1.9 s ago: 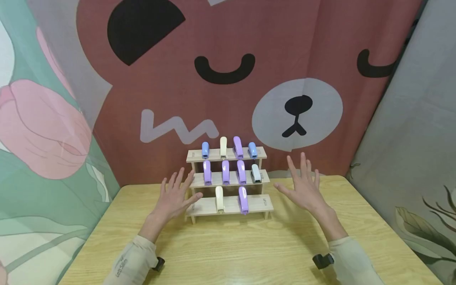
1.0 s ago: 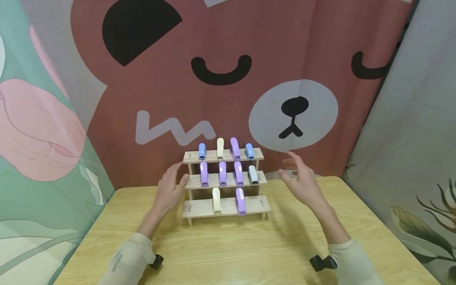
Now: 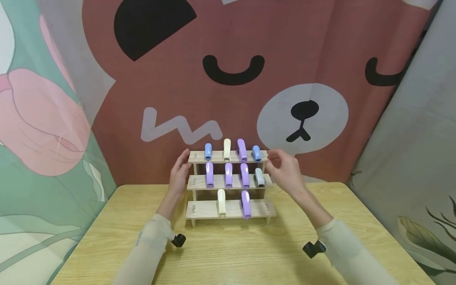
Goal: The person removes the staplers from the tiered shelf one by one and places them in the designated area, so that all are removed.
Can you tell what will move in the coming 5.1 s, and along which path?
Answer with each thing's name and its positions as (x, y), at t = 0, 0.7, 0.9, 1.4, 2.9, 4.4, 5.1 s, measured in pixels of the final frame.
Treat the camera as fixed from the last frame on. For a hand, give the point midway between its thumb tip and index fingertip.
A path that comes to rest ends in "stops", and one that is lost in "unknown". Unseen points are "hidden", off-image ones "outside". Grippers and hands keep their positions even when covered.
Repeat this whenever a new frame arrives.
small blue stapler: (256, 153) (256, 153) (257, 153) (255, 153) (272, 156) (316, 169) (325, 181)
right hand: (269, 158) (262, 157) (259, 157) (259, 159) (276, 163) (320, 176) (329, 187)

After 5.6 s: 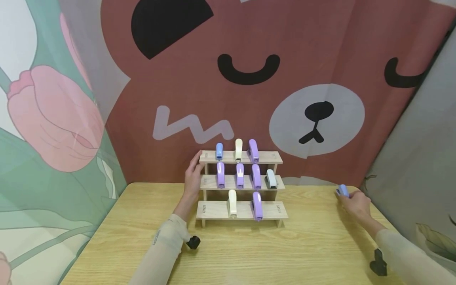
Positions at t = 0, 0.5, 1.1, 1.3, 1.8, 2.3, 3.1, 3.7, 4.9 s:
right hand: (343, 201) (348, 204) (350, 201) (351, 199) (350, 192) (337, 182) (313, 173) (289, 163) (259, 159)

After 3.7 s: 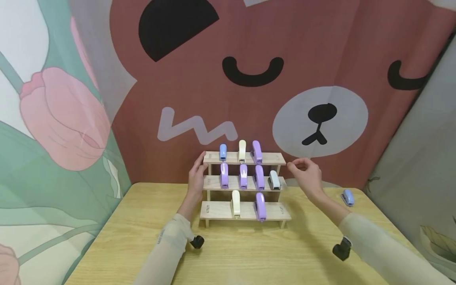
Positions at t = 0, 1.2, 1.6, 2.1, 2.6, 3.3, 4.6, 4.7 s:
purple stapler: (256, 151) (256, 151) (256, 151) (257, 151) (257, 152) (259, 151) (291, 150) (294, 150)
right hand: (293, 164) (263, 160) (259, 159) (258, 160) (258, 161) (260, 160) (292, 159) (295, 160)

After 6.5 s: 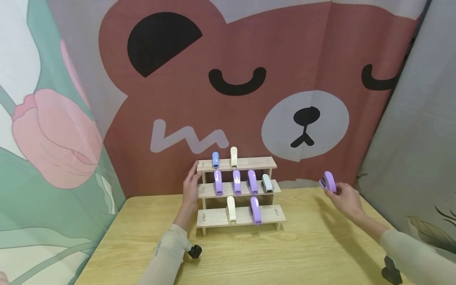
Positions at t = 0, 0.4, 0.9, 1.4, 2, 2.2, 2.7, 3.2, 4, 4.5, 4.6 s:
purple stapler: (328, 182) (329, 191) stops
right hand: (331, 192) (328, 200) (327, 201) (328, 203) (331, 202) (333, 202) (331, 196) (322, 189) (290, 183) (269, 180) (265, 179)

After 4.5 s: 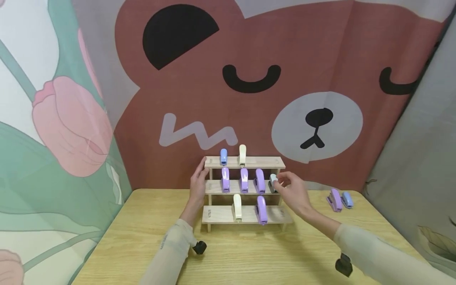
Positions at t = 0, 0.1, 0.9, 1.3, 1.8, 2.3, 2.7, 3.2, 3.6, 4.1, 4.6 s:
cream stapler: (242, 155) (242, 155) (242, 155) (242, 155) (242, 154) (243, 154) (242, 153) (242, 153) (243, 150) (252, 148) (265, 147)
right hand: (277, 181) (273, 179) (254, 168) (250, 162) (244, 161) (242, 162) (243, 163) (243, 161) (244, 160) (253, 157) (266, 156)

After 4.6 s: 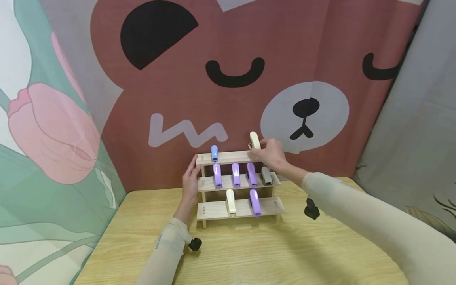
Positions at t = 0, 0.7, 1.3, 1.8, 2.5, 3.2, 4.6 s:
cream stapler: (254, 141) (276, 140) (291, 146) (300, 160) (309, 176) (309, 181) (311, 185)
right hand: (255, 150) (277, 149) (293, 154) (302, 167) (310, 183) (311, 189) (314, 192)

